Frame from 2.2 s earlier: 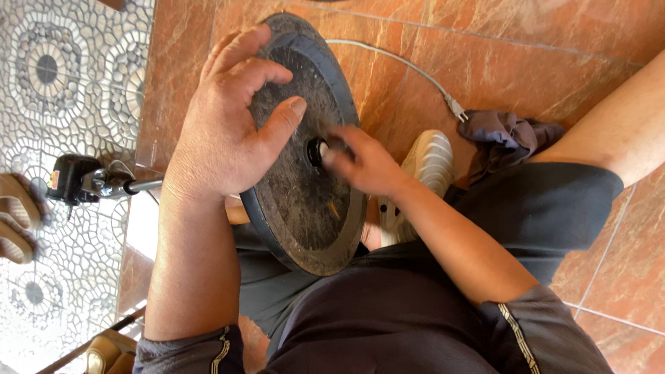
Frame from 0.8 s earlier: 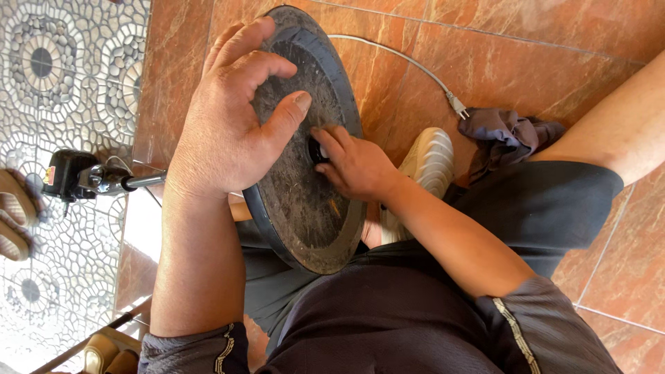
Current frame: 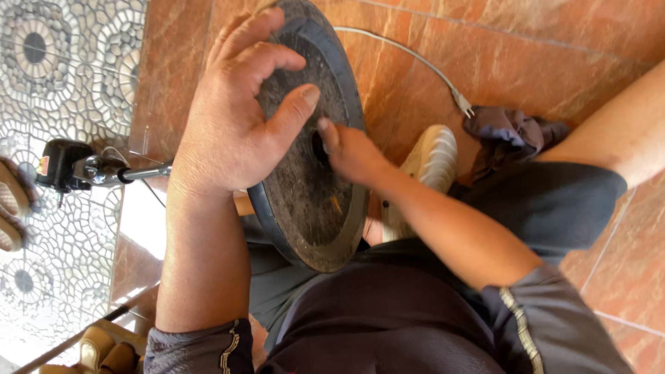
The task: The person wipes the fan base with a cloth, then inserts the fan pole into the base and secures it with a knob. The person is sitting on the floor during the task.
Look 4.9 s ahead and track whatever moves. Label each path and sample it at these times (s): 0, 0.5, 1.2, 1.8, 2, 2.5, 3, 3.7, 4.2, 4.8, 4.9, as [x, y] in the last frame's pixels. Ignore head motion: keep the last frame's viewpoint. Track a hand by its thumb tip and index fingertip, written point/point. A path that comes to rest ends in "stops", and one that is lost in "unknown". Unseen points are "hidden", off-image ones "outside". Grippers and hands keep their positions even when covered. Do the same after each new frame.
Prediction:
black fan stand with round base and pole: [301, 150] [301, 149] [301, 154] [299, 150] [286, 152] [280, 156] [315, 139] [300, 147] [316, 131] [324, 134] [323, 134]
left hand: [308, 98]/[296, 67] [305, 98]/[294, 67] [305, 99]/[294, 69] [279, 88]/[275, 57] [211, 114]/[219, 98] [258, 179]/[255, 166] [255, 165]/[261, 157] [246, 171]/[252, 159] [257, 153]/[258, 145] stops
right hand: [320, 131]/[329, 134] [321, 132]/[324, 135] [321, 169]/[322, 129] [313, 161]/[319, 125] [314, 160]/[317, 128] [310, 160]/[307, 127] [330, 151]/[331, 142] [308, 155]/[309, 116] [322, 143]/[322, 126] [329, 153]/[330, 141] [329, 153]/[329, 142]

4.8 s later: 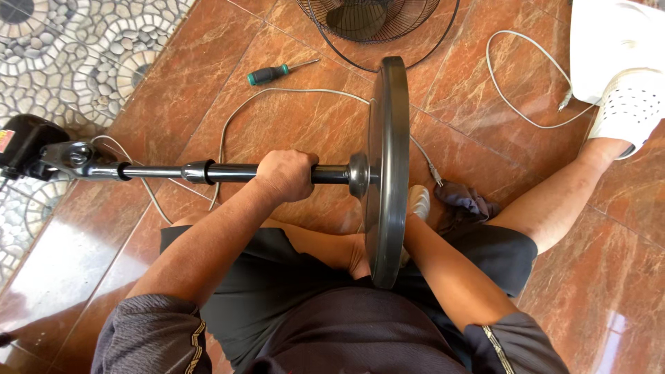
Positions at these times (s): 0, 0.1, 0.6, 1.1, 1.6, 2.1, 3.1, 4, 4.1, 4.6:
black fan stand with round base and pole: [361, 175] [359, 174] [358, 171] [346, 169] [342, 178] [337, 173] [385, 166] [381, 169] [381, 169] [353, 179]
small black and white locking knob: hidden hidden hidden [375, 167] [368, 169] [364, 169] [358, 169] [362, 170] hidden hidden
left hand: [304, 180]/[306, 174] [305, 177]/[306, 172] [305, 174]/[305, 167] [300, 179]/[299, 170] [304, 186]/[300, 176] [309, 181]/[302, 168] [373, 122]/[389, 104] [374, 119]/[391, 103] [374, 122]/[392, 106] [353, 114]/[353, 89]
right hand: [358, 191]/[354, 184] [356, 190]/[352, 185] [367, 170]/[354, 170] [380, 166]/[379, 157] [367, 172]/[367, 161] [364, 168]/[364, 163] [353, 171]/[359, 164] [361, 177]/[366, 158] [354, 180]/[359, 160] [359, 176]/[357, 165]

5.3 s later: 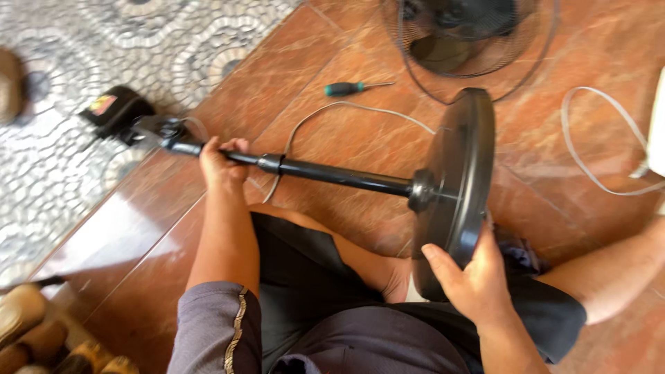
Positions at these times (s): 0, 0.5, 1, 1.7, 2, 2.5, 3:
black fan stand with round base and pole: [421, 191] [461, 206] [432, 204] [431, 202] [498, 242] [487, 232] [422, 227]
left hand: [213, 136]/[224, 144] [173, 98]/[191, 120] [423, 4]/[390, 58] [623, 90]/[590, 121] [591, 95]/[564, 124] [561, 85]/[536, 126] [456, 104]/[441, 126]
right hand: [430, 247]/[454, 206] [507, 278]/[525, 251] [465, 226]/[464, 223] [443, 221]/[451, 238] [456, 229]/[459, 233] [483, 234]/[478, 231] [520, 251]/[545, 226]

